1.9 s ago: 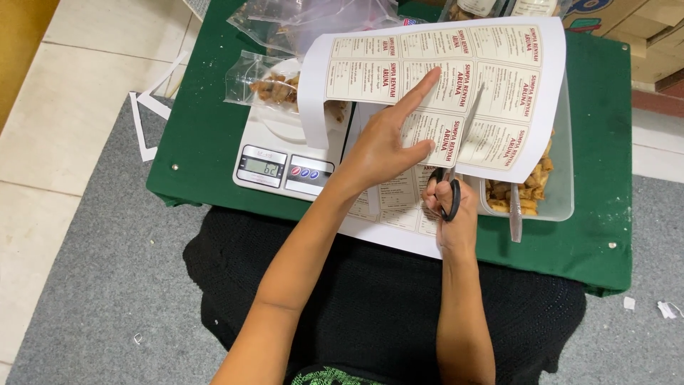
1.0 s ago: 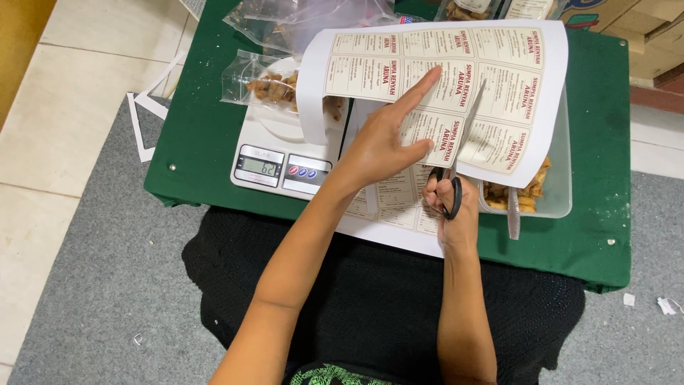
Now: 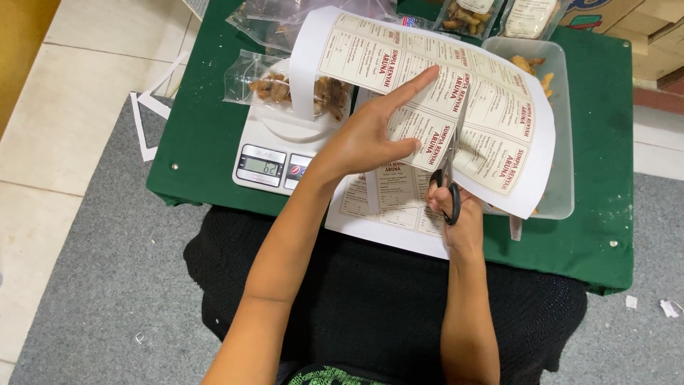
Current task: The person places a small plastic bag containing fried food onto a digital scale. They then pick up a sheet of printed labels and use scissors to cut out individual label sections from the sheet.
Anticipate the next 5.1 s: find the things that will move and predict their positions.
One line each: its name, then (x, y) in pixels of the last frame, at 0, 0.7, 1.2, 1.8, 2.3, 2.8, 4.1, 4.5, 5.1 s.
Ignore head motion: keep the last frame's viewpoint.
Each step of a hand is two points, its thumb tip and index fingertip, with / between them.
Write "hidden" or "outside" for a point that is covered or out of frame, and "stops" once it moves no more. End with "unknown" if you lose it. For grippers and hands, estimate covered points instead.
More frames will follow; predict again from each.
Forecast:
black-handled scissors: (448, 166) (444, 168) (441, 170) (440, 172) (435, 177) (435, 174) (415, 185) (465, 165) (478, 159)
sheet of printed labels: (436, 96) (431, 99) (423, 100) (420, 98) (415, 99) (418, 98) (425, 96) (416, 107) (400, 113)
left hand: (414, 145)/(437, 66) (403, 139)/(433, 68) (395, 141)/(430, 71) (386, 141)/(431, 76) (379, 145)/(430, 83) (383, 139)/(432, 75) (386, 96)/(366, 13) (370, 100)/(380, 78) (366, 103)/(384, 75)
right hand: (433, 186)/(435, 201) (428, 190)/(437, 205) (429, 198)/(425, 147) (426, 202)/(434, 168) (419, 205)/(440, 208) (418, 199)/(421, 196) (419, 222)/(383, 229) (440, 193)/(429, 197) (432, 188)/(435, 186)

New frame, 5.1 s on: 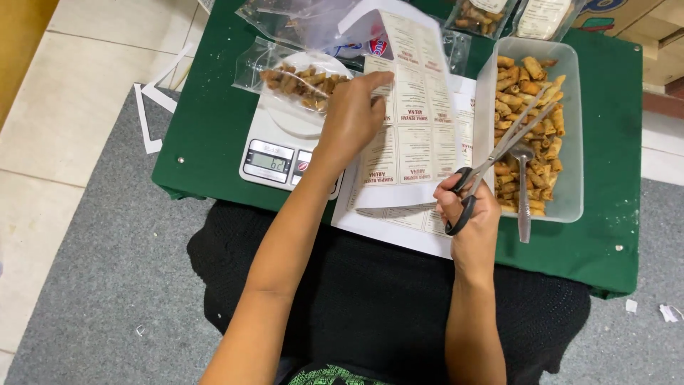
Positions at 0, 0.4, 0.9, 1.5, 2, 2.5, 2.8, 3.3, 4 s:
black-handled scissors: (489, 161) (532, 164) (568, 84) (564, 70) (510, 138) (418, 174) (418, 168) (422, 166) (427, 161)
sheet of printed labels: (411, 112) (436, 94) (439, 97) (449, 104) (445, 99) (449, 79) (444, 75) (463, 72) (466, 84)
left hand: (377, 101)/(395, 73) (379, 103)/(403, 82) (378, 113)/(395, 102) (395, 114)/(405, 85) (401, 112)/(414, 81) (399, 94)/(413, 59) (405, 89)/(416, 55) (414, 87)/(420, 51) (422, 99)/(427, 64)
right hand: (442, 189)/(444, 188) (468, 172)/(485, 164) (514, 89)/(523, 97) (518, 101)/(544, 108) (474, 156)/(467, 164) (416, 202)/(404, 218) (413, 193)/(404, 209) (427, 193)/(416, 214) (423, 180)/(401, 195)

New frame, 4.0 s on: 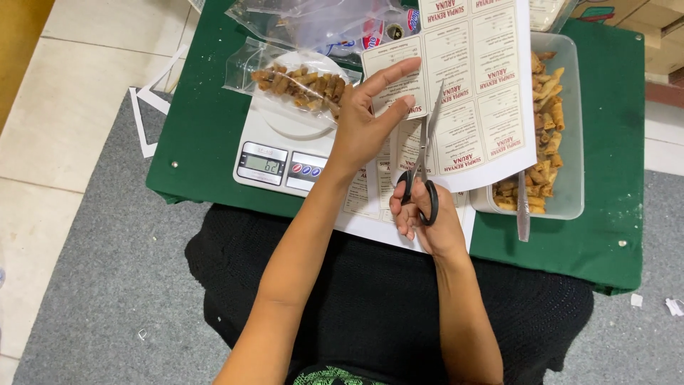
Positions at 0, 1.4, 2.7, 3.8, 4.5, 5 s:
sheet of printed labels: (457, 81) (441, 99) (447, 108) (448, 108) (447, 109) (455, 108)
left hand: (413, 97)/(417, 61) (412, 106)/(411, 67) (411, 108)/(416, 67) (411, 108)/(420, 67) stops
right hand: (417, 179)/(396, 195) (408, 185)/(407, 202) (407, 186)/(413, 207) stops

